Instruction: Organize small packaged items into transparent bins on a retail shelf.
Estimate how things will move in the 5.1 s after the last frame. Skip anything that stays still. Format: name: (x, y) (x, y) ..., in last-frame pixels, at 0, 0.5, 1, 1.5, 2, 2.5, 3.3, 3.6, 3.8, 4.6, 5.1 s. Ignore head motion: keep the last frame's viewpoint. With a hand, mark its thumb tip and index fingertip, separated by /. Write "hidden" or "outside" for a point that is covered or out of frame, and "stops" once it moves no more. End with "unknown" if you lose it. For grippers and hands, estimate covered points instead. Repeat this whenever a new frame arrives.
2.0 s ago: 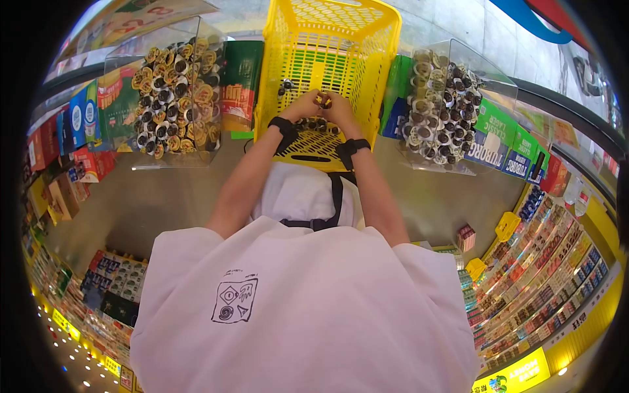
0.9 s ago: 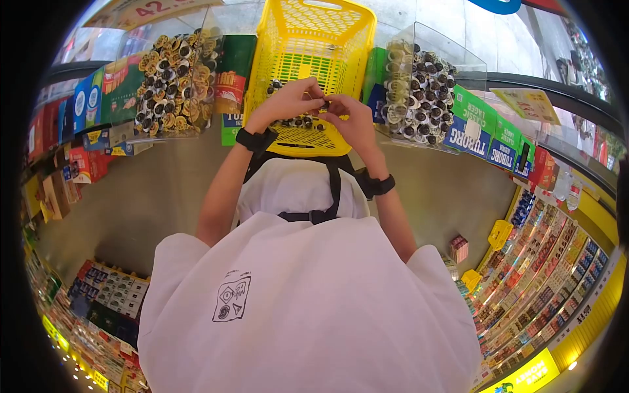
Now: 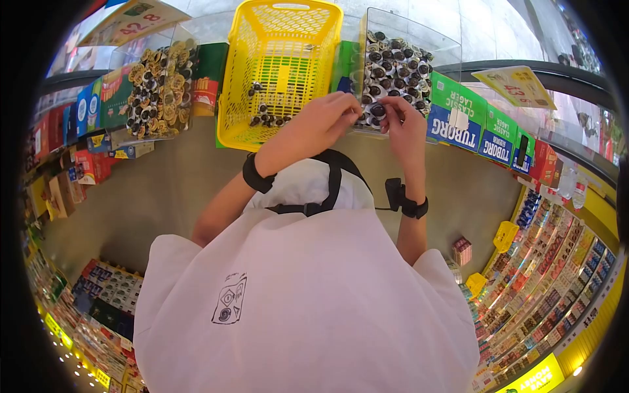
dark jelly cup with gold lid: (377, 110) (362, 119) (363, 119) (362, 119) hidden hidden hidden hidden hidden hidden hidden
dark jelly cup with gold lid: hidden hidden hidden hidden hidden hidden (279, 110) (279, 105) (276, 106) (330, 96) (385, 121)
left hand: (354, 114)/(355, 109) (357, 141)/(360, 123) (361, 142)/(363, 123) (346, 132)/(351, 125) (267, 105)/(273, 92) (267, 116)/(268, 108) (269, 115)/(272, 108) (272, 107)/(276, 99) (274, 112)/(276, 101) (329, 106)/(332, 91) (359, 138)/(369, 129)
right hand: (386, 106)/(380, 100) (366, 112)/(367, 109) (369, 114)/(371, 111) (372, 113)/(373, 109) (290, 96)/(289, 93) (286, 111)/(285, 106) (284, 110)/(282, 107) (284, 103)/(283, 100) (281, 102)/(281, 101) (353, 97)/(353, 89) (392, 108)/(392, 106)

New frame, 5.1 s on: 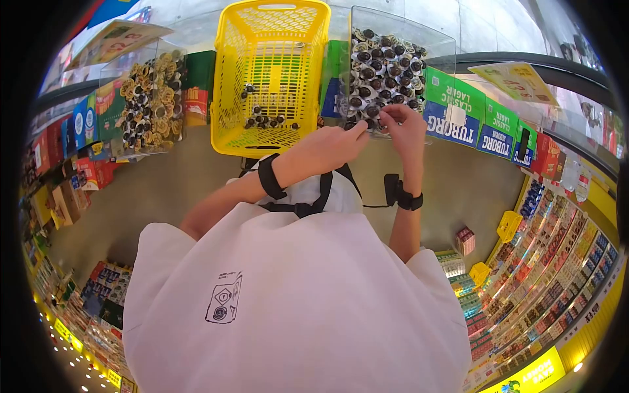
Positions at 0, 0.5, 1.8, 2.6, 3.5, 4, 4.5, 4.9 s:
left hand: (345, 143)/(355, 135) (352, 138)/(362, 119) (259, 107)/(260, 107) (266, 112)/(265, 112) (275, 111)/(276, 103) (266, 98)/(264, 100) (264, 102)/(264, 103) (263, 105)/(264, 102)
right hand: (380, 109)/(381, 106) (379, 111)/(384, 109) (265, 83)/(263, 80) (275, 125)/(277, 113) (273, 110)/(284, 107) (270, 108)/(277, 100) (277, 105)/(278, 100) (279, 105)/(278, 101)

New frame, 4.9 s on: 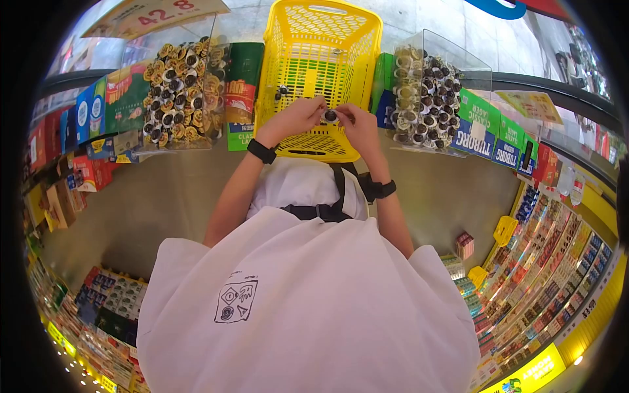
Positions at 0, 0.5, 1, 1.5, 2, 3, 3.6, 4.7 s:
dark jelly cup with gold lid: (330, 116) (369, 126) (418, 131) (307, 98) (183, 84) hidden hidden hidden
left hand: (322, 109)/(322, 107) (362, 128)/(361, 118) (416, 134)/(412, 124) (298, 103)/(298, 93) (179, 101)/(170, 92) (205, 111)/(192, 88) (301, 111)/(301, 104) (309, 104)/(305, 103)
right hand: (340, 112)/(338, 107) (382, 131)/(383, 123) (428, 132)/(428, 125) (318, 90)/(311, 82) (182, 69)/(179, 68) (198, 48)/(195, 45) (320, 107)/(318, 101) (308, 107)/(315, 99)

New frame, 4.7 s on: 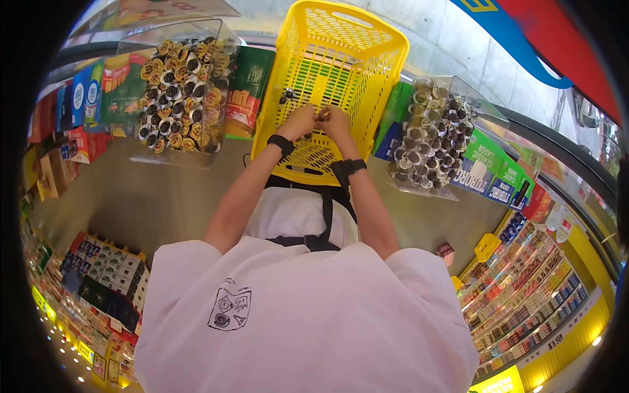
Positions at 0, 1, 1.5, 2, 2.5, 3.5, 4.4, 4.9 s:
dark jelly cup with gold lid: (322, 115) (302, 134) (285, 141) (173, 116) (167, 131) hidden hidden hidden
left hand: (314, 116)/(310, 113) (290, 138)/(288, 133) (274, 146)/(274, 134) (184, 142)/(180, 133) (175, 151)/(173, 135) (250, 159)/(248, 149) (303, 129)/(307, 127) (302, 133)/(305, 131)
right hand: (313, 120)/(321, 112) (318, 130)/(316, 126) (307, 130)/(302, 127) (176, 96)/(176, 91) (173, 118)/(174, 117) (236, 118)/(235, 114) (319, 132)/(315, 126) (305, 142)/(306, 131)

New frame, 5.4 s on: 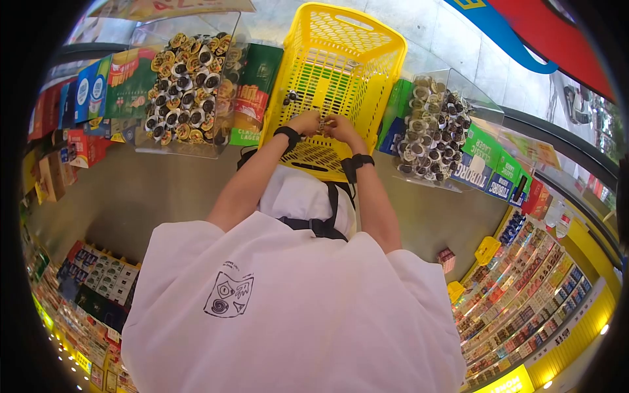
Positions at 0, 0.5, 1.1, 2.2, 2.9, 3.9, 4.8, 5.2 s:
dark jelly cup with gold lid: (324, 124) (331, 115) (327, 123) (256, 144) (166, 146) (161, 162) hidden hidden
left hand: (316, 124)/(316, 124) (327, 115)/(327, 112) (323, 121)/(325, 111) (244, 146)/(250, 131) (157, 145)/(158, 135) (200, 173)/(188, 171) (301, 122)/(296, 114) (294, 122)/(289, 115)
right hand: (324, 125)/(323, 118) (325, 120)/(330, 115) (334, 116)/(333, 110) (271, 135)/(270, 130) (176, 137)/(177, 136) (188, 151)/(191, 147) (315, 125)/(309, 112) (304, 128)/(300, 116)

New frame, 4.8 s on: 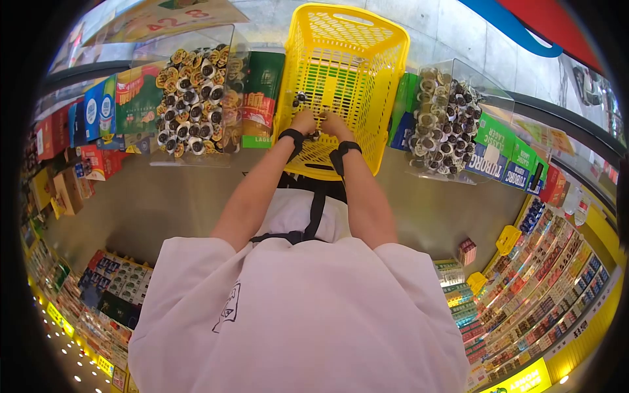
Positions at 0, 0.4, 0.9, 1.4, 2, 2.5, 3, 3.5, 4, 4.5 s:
dark jelly cup with gold lid: hidden (311, 122) (310, 114) (319, 123) (297, 153) (202, 163) (169, 151) (179, 148) (179, 157) hidden
left hand: (311, 122)/(306, 114) (304, 122)/(299, 115) (308, 116)/(309, 109) (321, 127)/(321, 122) (286, 162)/(287, 151) (197, 170)/(191, 156) (159, 159)/(156, 151) (175, 158)/(172, 150) (179, 159)/(176, 149) (244, 163)/(250, 152)
right hand: (325, 123)/(318, 112) (315, 127)/(310, 116) (308, 118)/(305, 108) (326, 126)/(326, 119) (307, 149)/(306, 143) (216, 162)/(216, 154) (179, 140)/(181, 136) (186, 138)/(188, 131) (182, 141)/(181, 136) (280, 128)/(279, 125)

